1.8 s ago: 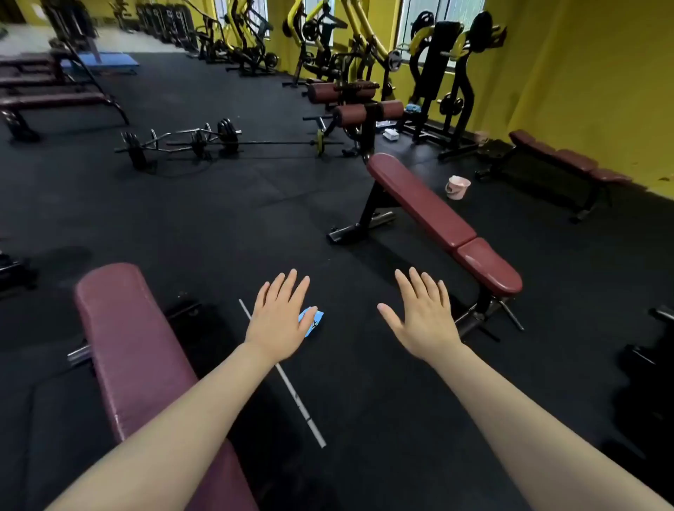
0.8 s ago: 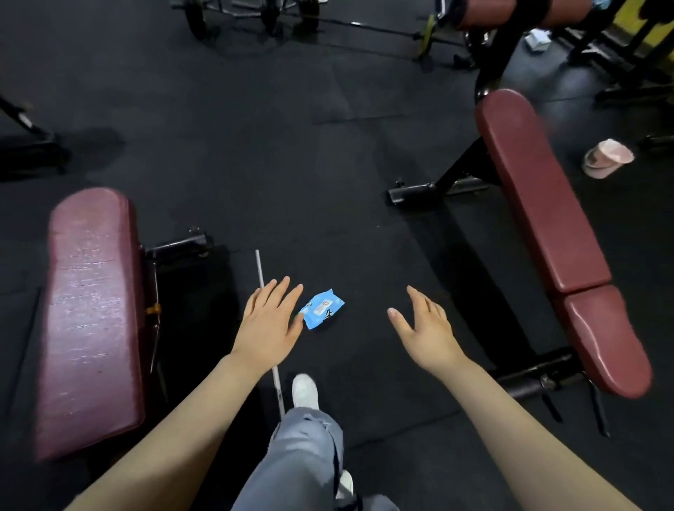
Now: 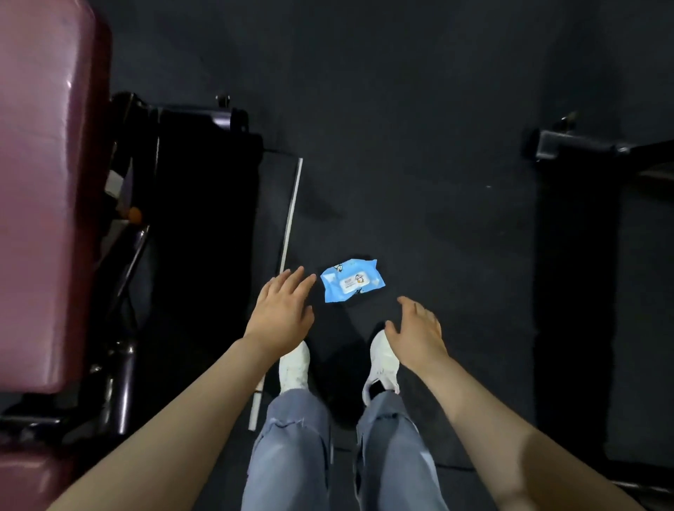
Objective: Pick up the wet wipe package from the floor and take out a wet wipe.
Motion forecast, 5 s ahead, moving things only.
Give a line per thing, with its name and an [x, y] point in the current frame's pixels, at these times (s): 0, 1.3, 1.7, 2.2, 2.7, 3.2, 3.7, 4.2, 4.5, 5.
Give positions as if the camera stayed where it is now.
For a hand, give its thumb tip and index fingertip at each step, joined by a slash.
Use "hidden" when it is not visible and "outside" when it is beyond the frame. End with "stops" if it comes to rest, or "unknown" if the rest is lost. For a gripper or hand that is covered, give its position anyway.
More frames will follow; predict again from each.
blue wet wipe package: [353, 280] [350, 276] [340, 241] [352, 151] [654, 23] hidden hidden hidden hidden hidden
left hand: [309, 303]/[310, 270] [328, 303]/[327, 286] [322, 247]/[305, 233] [346, 112]/[341, 129] unknown
right hand: [390, 319]/[402, 297] [368, 277]/[361, 272] [368, 242]/[358, 241] [384, 150]/[373, 147] unknown

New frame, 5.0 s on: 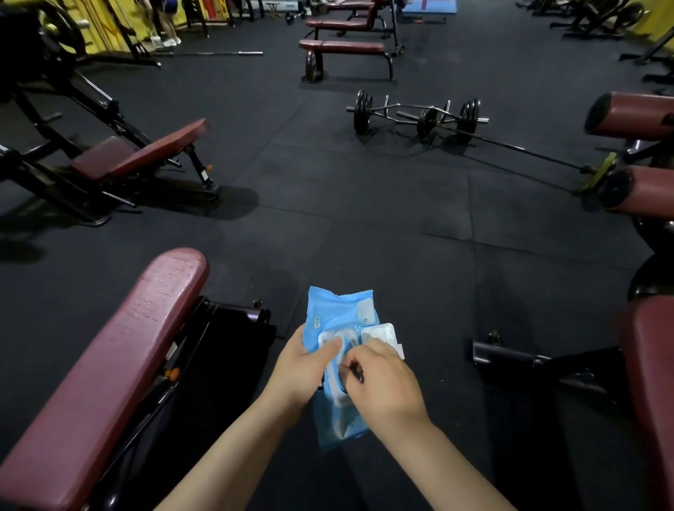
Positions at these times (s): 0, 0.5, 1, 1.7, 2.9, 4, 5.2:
blue wet wipe package: [342, 365] [335, 362] [330, 372] [327, 374] [315, 366] [322, 362] [311, 363]
white wet wipe: hidden hidden [336, 368] [335, 378] [385, 378] [381, 398] [356, 399]
left hand: [340, 338]/[347, 329] [332, 334]/[342, 326] [328, 338]/[331, 333] [326, 341]/[327, 334] [302, 331]/[310, 323] [325, 363]/[293, 310] [317, 373]/[300, 331]
right hand: [345, 363]/[350, 377] [339, 358]/[344, 372] [343, 364]/[354, 379] [340, 369]/[342, 384] [379, 340]/[370, 347] [352, 344]/[338, 343] [345, 351]/[340, 365]

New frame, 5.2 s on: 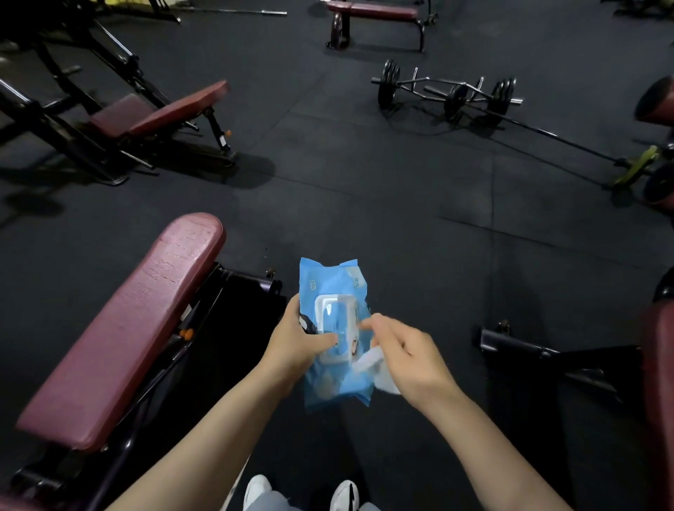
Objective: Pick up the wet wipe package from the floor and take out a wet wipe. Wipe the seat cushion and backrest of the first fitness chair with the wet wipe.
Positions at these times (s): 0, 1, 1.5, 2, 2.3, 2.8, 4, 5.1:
blue wet wipe package: [335, 332] [346, 339] [326, 404] [326, 404] [326, 404] [326, 404] [326, 404] hidden
white wet wipe: [381, 370] [396, 373] [383, 352] [356, 343] [357, 338] [356, 354] [305, 309] [194, 213]
left hand: [340, 342]/[325, 300] [344, 335]/[333, 307] [362, 336]/[369, 357] [353, 326]/[358, 331] [344, 325]/[343, 334] [339, 338]/[330, 307] [299, 324]/[301, 312] [116, 250]/[122, 247]
right hand: [375, 322]/[365, 336] [368, 343]/[393, 321] [393, 337]/[392, 320] [360, 332]/[366, 336] [378, 340]/[368, 345] [384, 346]/[386, 331] [307, 312]/[294, 319] [200, 212]/[198, 215]

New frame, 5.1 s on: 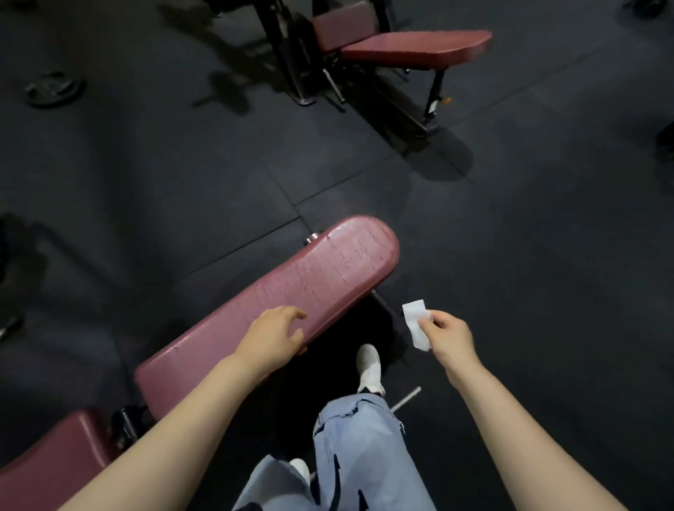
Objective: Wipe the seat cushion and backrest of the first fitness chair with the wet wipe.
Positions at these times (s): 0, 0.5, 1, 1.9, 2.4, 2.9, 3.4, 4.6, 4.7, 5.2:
white wet wipe: [417, 323] [397, 241] [361, 209] [320, 238] [369, 221] [333, 231] [318, 241] [343, 256] [386, 234] [340, 271]
left hand: [298, 328]/[304, 313] [321, 273]/[317, 263] [315, 279]/[305, 267] [301, 290]/[292, 273] [304, 308]/[294, 290] [287, 330]/[274, 314] [277, 335]/[264, 317] [300, 345]/[283, 334] [302, 341]/[285, 331] [307, 344]/[291, 333]
right hand: [424, 324]/[423, 335] [398, 238]/[398, 239] [365, 212]/[364, 211] [329, 245]/[320, 241] [373, 228]/[372, 225] [339, 236]/[334, 234] [326, 245]/[319, 245] [352, 258]/[343, 257] [390, 239]/[387, 237] [345, 275]/[337, 276]

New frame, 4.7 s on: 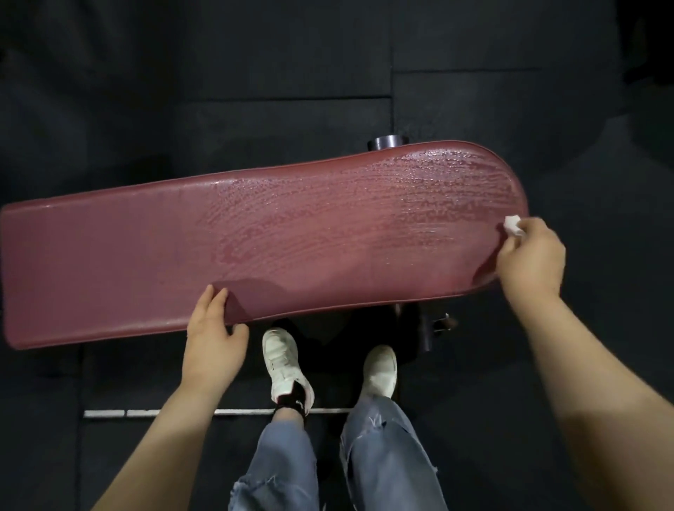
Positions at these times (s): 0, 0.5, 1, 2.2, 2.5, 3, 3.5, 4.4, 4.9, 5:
white wet wipe: [513, 225] [373, 245] [238, 302] [466, 295] [412, 263] [260, 322] [243, 154] [271, 267] [297, 253] [299, 171]
left hand: [237, 325]/[222, 289] [237, 338]/[226, 299] [229, 336]/[222, 299] [255, 335]/[245, 297] [252, 337]/[241, 298] [215, 341]/[205, 301] [210, 332]/[207, 290] [239, 303]/[239, 260] [263, 286]/[266, 242] [264, 284]/[266, 242]
right hand: [515, 243]/[510, 231] [378, 259]/[365, 249] [259, 309]/[246, 302] [481, 307]/[475, 302] [418, 274]/[414, 268] [283, 327]/[273, 321] [255, 156]/[253, 153] [301, 270]/[288, 269] [321, 265]/[305, 257] [318, 186]/[305, 178]

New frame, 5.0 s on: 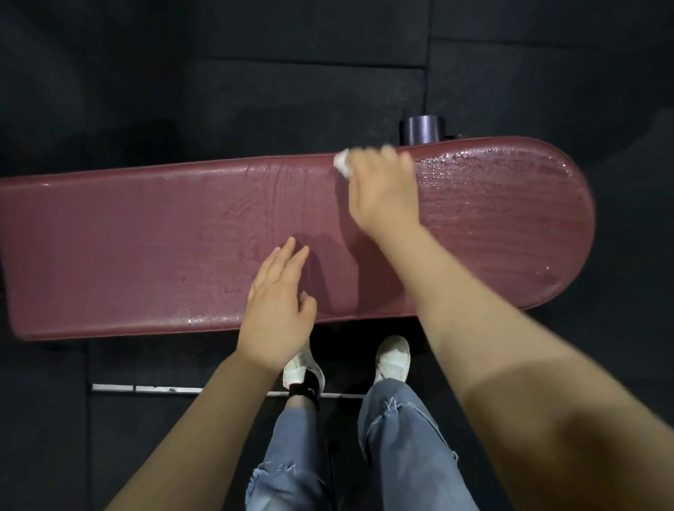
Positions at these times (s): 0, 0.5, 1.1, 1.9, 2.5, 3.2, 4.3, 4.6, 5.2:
white wet wipe: [343, 163] [383, 157] [436, 157] [490, 227] [544, 135] [558, 279] outside hidden hidden
left hand: [300, 292]/[302, 244] [334, 298]/[346, 250] [371, 285]/[379, 232] [416, 280]/[430, 230] [427, 276]/[443, 228] [435, 271]/[448, 222] [521, 258]/[531, 192] outside unknown
right hand: [364, 183]/[349, 173] [400, 177]/[391, 164] [457, 168]/[450, 164] [501, 230]/[490, 221] [560, 143]/[549, 144] [566, 286]/[565, 283] outside unknown

